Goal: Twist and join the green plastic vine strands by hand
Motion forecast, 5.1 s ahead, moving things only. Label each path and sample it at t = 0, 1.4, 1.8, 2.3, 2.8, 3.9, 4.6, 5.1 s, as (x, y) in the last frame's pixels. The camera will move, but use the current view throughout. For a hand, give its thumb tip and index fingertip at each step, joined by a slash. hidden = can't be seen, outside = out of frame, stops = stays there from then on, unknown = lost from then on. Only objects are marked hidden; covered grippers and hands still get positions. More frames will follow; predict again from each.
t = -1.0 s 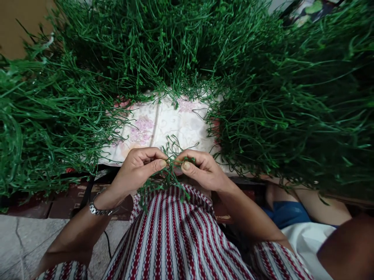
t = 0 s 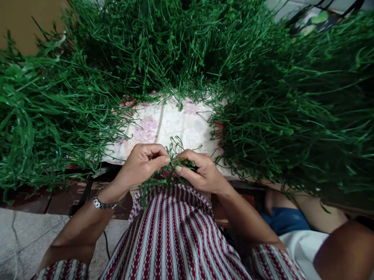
tangled green vine strands: (170, 167) (154, 179) (160, 169) (163, 172) (160, 174) (158, 169) (164, 168) (163, 173)
small bundle of short green sprigs: hidden (202, 178) (212, 158) (188, 153) (181, 162) (179, 151) (182, 152) (176, 158)
left hand: (171, 159)/(168, 165) (160, 175)/(157, 183) (163, 154)/(163, 158) (170, 153)/(169, 150) (168, 152)/(166, 152) (166, 132)/(161, 133) (169, 132)/(163, 134) (164, 129)/(156, 132)
right hand: (176, 168)/(176, 165) (186, 185)/(193, 190) (202, 157)/(197, 160) (172, 157)/(169, 140) (167, 163)/(167, 163) (165, 157)/(161, 142) (167, 153)/(170, 155) (167, 157)/(176, 165)

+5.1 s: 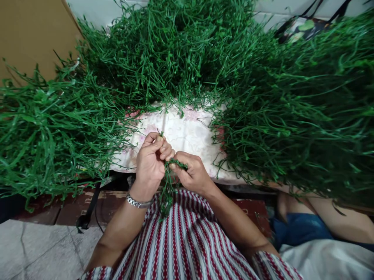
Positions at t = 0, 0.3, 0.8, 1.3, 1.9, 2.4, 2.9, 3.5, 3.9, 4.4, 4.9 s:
tangled green vine strands: (167, 179) (170, 175) (168, 173) (163, 180) (161, 184) (159, 186) (164, 176) (167, 179) (168, 182) stops
small bundle of short green sprigs: (179, 164) (191, 155) (188, 158) (184, 162) (184, 169) (197, 160) (204, 153) (190, 158) (209, 160) (185, 160) (187, 166)
left hand: (166, 137)/(159, 141) (169, 139)/(163, 142) (178, 154)/(174, 152) (175, 161)/(169, 160) (172, 167)/(167, 169) (165, 160)/(160, 159) (170, 147)/(163, 146) (173, 149)/(170, 148) (171, 151)/(171, 151) (174, 153)/(174, 152) (177, 165)/(173, 165)
right hand: (171, 163)/(179, 171) (179, 157)/(184, 165) (176, 158)/(182, 166) (174, 164)/(183, 170) (171, 173)/(183, 179) (191, 161)/(194, 166) (190, 151)/(186, 157) (176, 161)/(178, 157) (188, 159)/(195, 154) (173, 165)/(177, 158) (178, 165)/(177, 165)

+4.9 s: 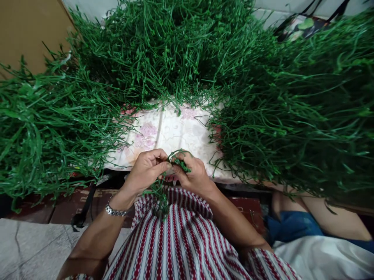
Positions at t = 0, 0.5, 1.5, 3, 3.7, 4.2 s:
tangled green vine strands: (162, 184) (168, 180) (168, 197) (170, 169) (172, 171) (168, 176)
small bundle of short green sprigs: (182, 165) (182, 161) (185, 193) (187, 152) (187, 150) (183, 161)
left hand: (172, 164)/(168, 164) (170, 159)/(169, 162) (168, 185)/(160, 192) (173, 143)/(166, 151) (173, 143)/(171, 145) (168, 137)/(160, 150)
right hand: (174, 164)/(173, 164) (175, 161)/(171, 157) (192, 183)/(188, 190) (174, 152)/(176, 152) (172, 151)/(175, 149) (170, 164)/(171, 167)

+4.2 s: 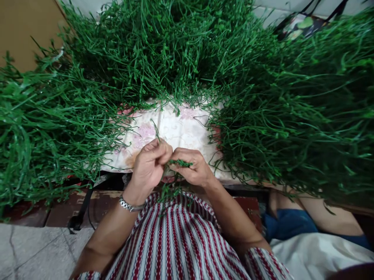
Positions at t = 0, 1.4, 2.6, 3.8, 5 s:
tangled green vine strands: (167, 179) (170, 168) (176, 163) (170, 182) (164, 188)
small bundle of short green sprigs: (182, 163) (200, 150) (190, 162) (187, 177) (198, 185)
left hand: (167, 139)/(159, 153) (156, 130)/(158, 115) (171, 164)/(171, 170) (169, 179)/(169, 183) (159, 183)/(157, 192)
right hand: (169, 167)/(170, 169) (184, 152)/(187, 144) (175, 167)/(178, 167) (175, 183)/(173, 180) (193, 180)/(199, 186)

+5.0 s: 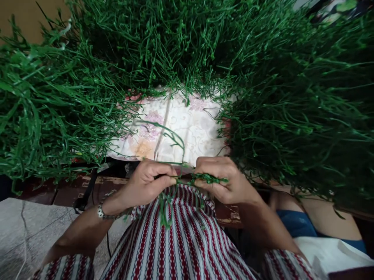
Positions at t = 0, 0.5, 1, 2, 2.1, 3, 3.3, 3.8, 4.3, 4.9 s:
tangled green vine strands: (173, 179) (180, 161) (182, 181) (187, 140) (186, 139) (180, 152) (183, 151) (186, 152) (181, 146) (180, 143)
small bundle of short green sprigs: (209, 179) (198, 160) (197, 184) (192, 156) (193, 158) (197, 174) (199, 175) (201, 179) (203, 178) (196, 156)
left hand: (167, 174)/(164, 182) (176, 162)/(175, 170) (172, 178)/(172, 188) (182, 145)/(187, 148) (183, 144)/(186, 148) (189, 142)/(185, 146) (192, 141)/(189, 145) (195, 142)/(193, 145) (188, 137)/(185, 141) (187, 144)/(188, 145)
right hand: (204, 173)/(209, 180) (180, 170)/(184, 162) (188, 184)/(193, 190) (179, 168)/(182, 167) (181, 168)/(183, 169) (182, 174)/(184, 180) (185, 174)/(185, 181) (187, 177)/(189, 185) (194, 176)/(192, 175) (179, 162)/(183, 151)

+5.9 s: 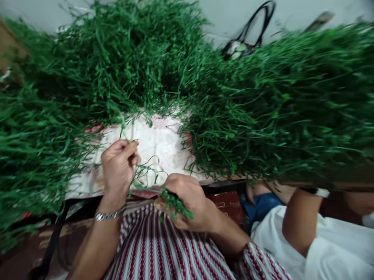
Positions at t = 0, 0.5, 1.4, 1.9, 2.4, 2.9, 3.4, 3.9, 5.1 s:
tangled green vine strands: (132, 156) (138, 166) (134, 161) (144, 167) (144, 169) (149, 176) (145, 214) (147, 174) (139, 193)
left hand: (141, 142)/(134, 150) (143, 156)/(140, 157) (131, 148)/(133, 145) (147, 170)/(150, 172) (145, 176)/(146, 182) (146, 182)/(146, 190) (131, 217)/(125, 233) (146, 182)/(146, 186) (139, 196)/(139, 199)

